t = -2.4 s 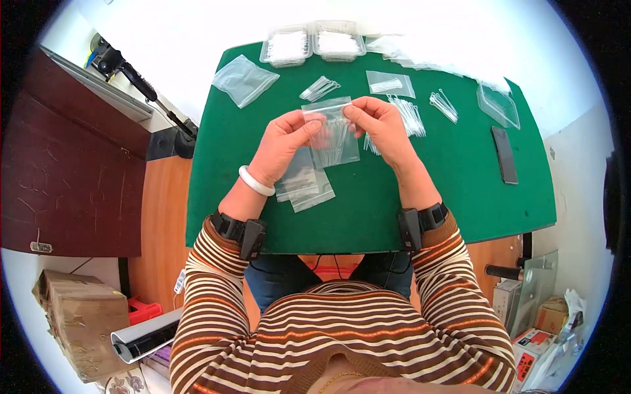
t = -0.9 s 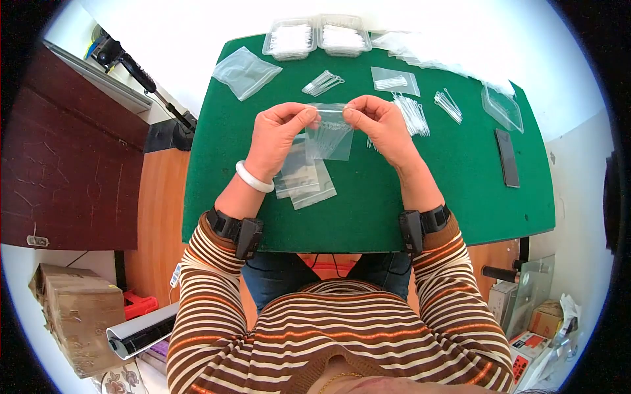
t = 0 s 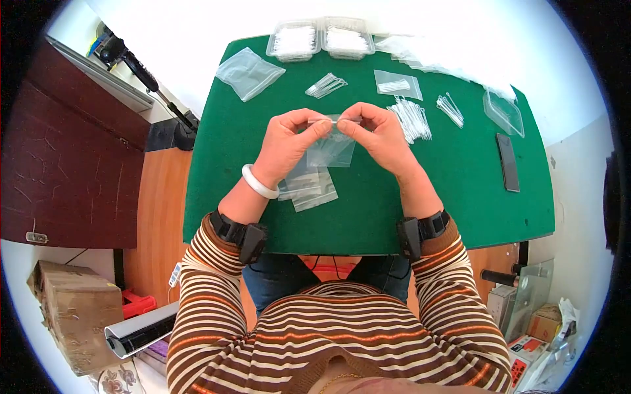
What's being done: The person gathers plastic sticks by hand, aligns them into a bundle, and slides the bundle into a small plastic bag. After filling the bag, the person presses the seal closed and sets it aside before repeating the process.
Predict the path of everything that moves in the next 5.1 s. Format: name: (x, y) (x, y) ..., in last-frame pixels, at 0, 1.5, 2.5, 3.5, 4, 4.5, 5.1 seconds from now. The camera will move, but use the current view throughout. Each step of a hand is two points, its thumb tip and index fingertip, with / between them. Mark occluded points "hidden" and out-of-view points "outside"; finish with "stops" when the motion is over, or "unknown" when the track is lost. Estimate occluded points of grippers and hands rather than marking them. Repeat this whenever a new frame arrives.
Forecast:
small clear zip bag filled with sticks: (331, 141) (326, 123) (365, 80) hidden hidden hidden hidden
left hand: (328, 126)/(331, 126) (303, 105)/(315, 108) (306, 112)/(314, 109) (299, 109)/(305, 105) (290, 105)/(297, 101) (294, 107)/(300, 104) (299, 110)/(306, 106)
right hand: (340, 127)/(342, 126) (339, 128)/(337, 135) (385, 87)/(372, 84) (394, 98)/(392, 94) (331, 88)/(316, 73) (389, 128)/(407, 128) (386, 132)/(402, 131)

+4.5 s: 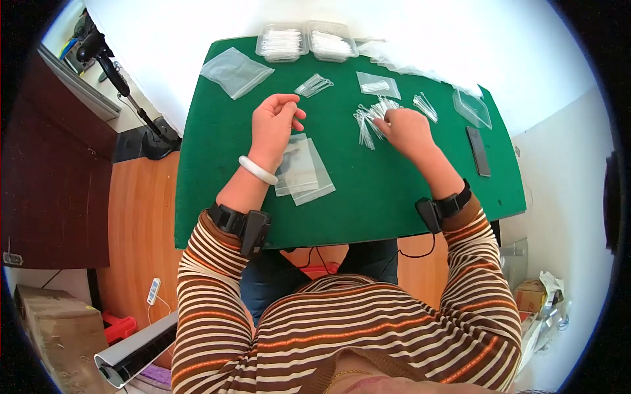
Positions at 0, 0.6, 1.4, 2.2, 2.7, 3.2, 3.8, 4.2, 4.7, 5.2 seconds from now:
bundle of clear plastic sticks: (373, 120) (370, 115) (345, 106) (300, 112) (316, 110) (336, 108) (331, 105) (327, 104) (329, 107) (333, 109)
left hand: (293, 103)/(299, 100) (298, 106)/(303, 102) (327, 115)/(338, 120) (307, 111)/(317, 116) (325, 117)/(331, 116) (349, 115)/(354, 118) (345, 112)/(345, 115) (339, 110)/(340, 114) (340, 111)/(342, 117) (343, 113)/(350, 119)
right hand: (377, 124)/(391, 123) (372, 128)/(386, 126) (346, 110)/(356, 115) (355, 121)/(360, 117) (350, 105)/(351, 106) (355, 98)/(353, 97) (350, 105)/(348, 105) (362, 90)/(351, 89) (360, 90)/(348, 95) (355, 93)/(346, 99)

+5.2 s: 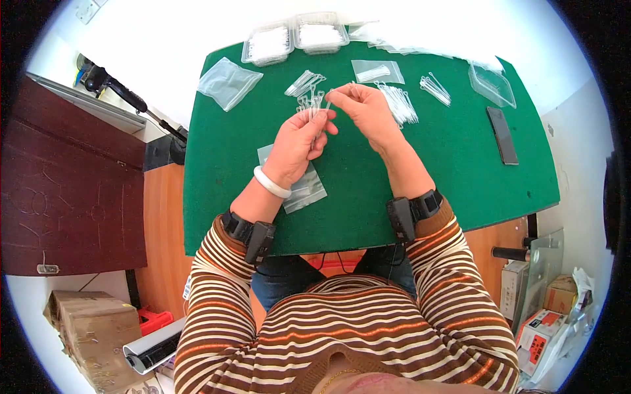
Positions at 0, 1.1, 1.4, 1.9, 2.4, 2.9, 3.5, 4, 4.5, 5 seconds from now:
bundle of clear plastic sticks: (313, 110) (314, 114) (313, 113) (326, 122) (323, 119) (318, 120) (310, 111) (314, 113) (327, 120) (321, 115)
left hand: (323, 113)/(334, 118) (325, 116)/(338, 119) (326, 115)/(337, 121) (334, 123)/(345, 129) (334, 124)/(343, 128) (333, 123)/(342, 124) (319, 110)/(325, 114) (322, 115)/(331, 120) (329, 117)/(341, 128) (326, 116)/(338, 124)
right hand: (334, 89)/(328, 95) (331, 93)/(327, 100) (345, 85)/(341, 93) (334, 90)/(331, 99) (373, 66)/(363, 71) (362, 73)/(353, 84) (346, 84)/(343, 91) (331, 95)/(327, 101) (341, 91)/(339, 100) (331, 96)/(333, 105)

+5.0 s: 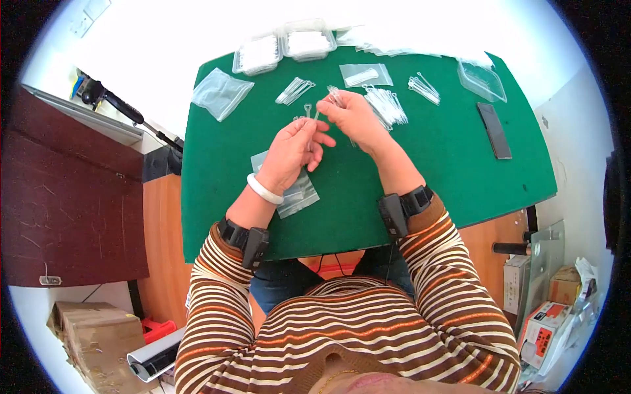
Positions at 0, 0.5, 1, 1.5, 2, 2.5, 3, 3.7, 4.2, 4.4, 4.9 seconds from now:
bundle of clear plastic sticks: (310, 121) (388, 90) (366, 101) (345, 113) (325, 125) (292, 116) (309, 129) (324, 135) (340, 131) (337, 136) (337, 138)
single clear plastic stick: hidden hidden hidden (346, 167) (346, 167) (338, 142) (321, 157) hidden hidden hidden hidden
left hand: (314, 121)/(327, 129) (345, 98)/(354, 108) (344, 120)/(346, 109) (333, 124)/(325, 96) (334, 130)/(337, 125) (300, 111)/(309, 115) (314, 114)/(323, 120) (342, 141)/(326, 112) (330, 123)/(345, 122) (338, 131)/(351, 136) (334, 130)/(350, 134)
right hand: (319, 102)/(321, 110) (395, 67)/(393, 76) (334, 84)/(332, 98) (303, 99)/(292, 102) (343, 135)/(336, 125) (355, 146)/(357, 139) (329, 119)/(330, 121) (328, 111)/(331, 119) (339, 109)/(345, 113) (332, 115)/(339, 120) (328, 119)/(327, 116)

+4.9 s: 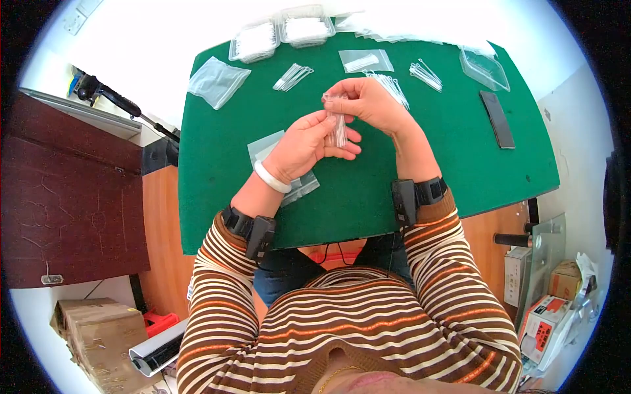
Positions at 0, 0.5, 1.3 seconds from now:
bundle of clear plastic sticks: (336, 123) (327, 107) (324, 103)
left hand: (333, 115)/(350, 119) (335, 113)/(334, 95) (325, 112)/(326, 100)

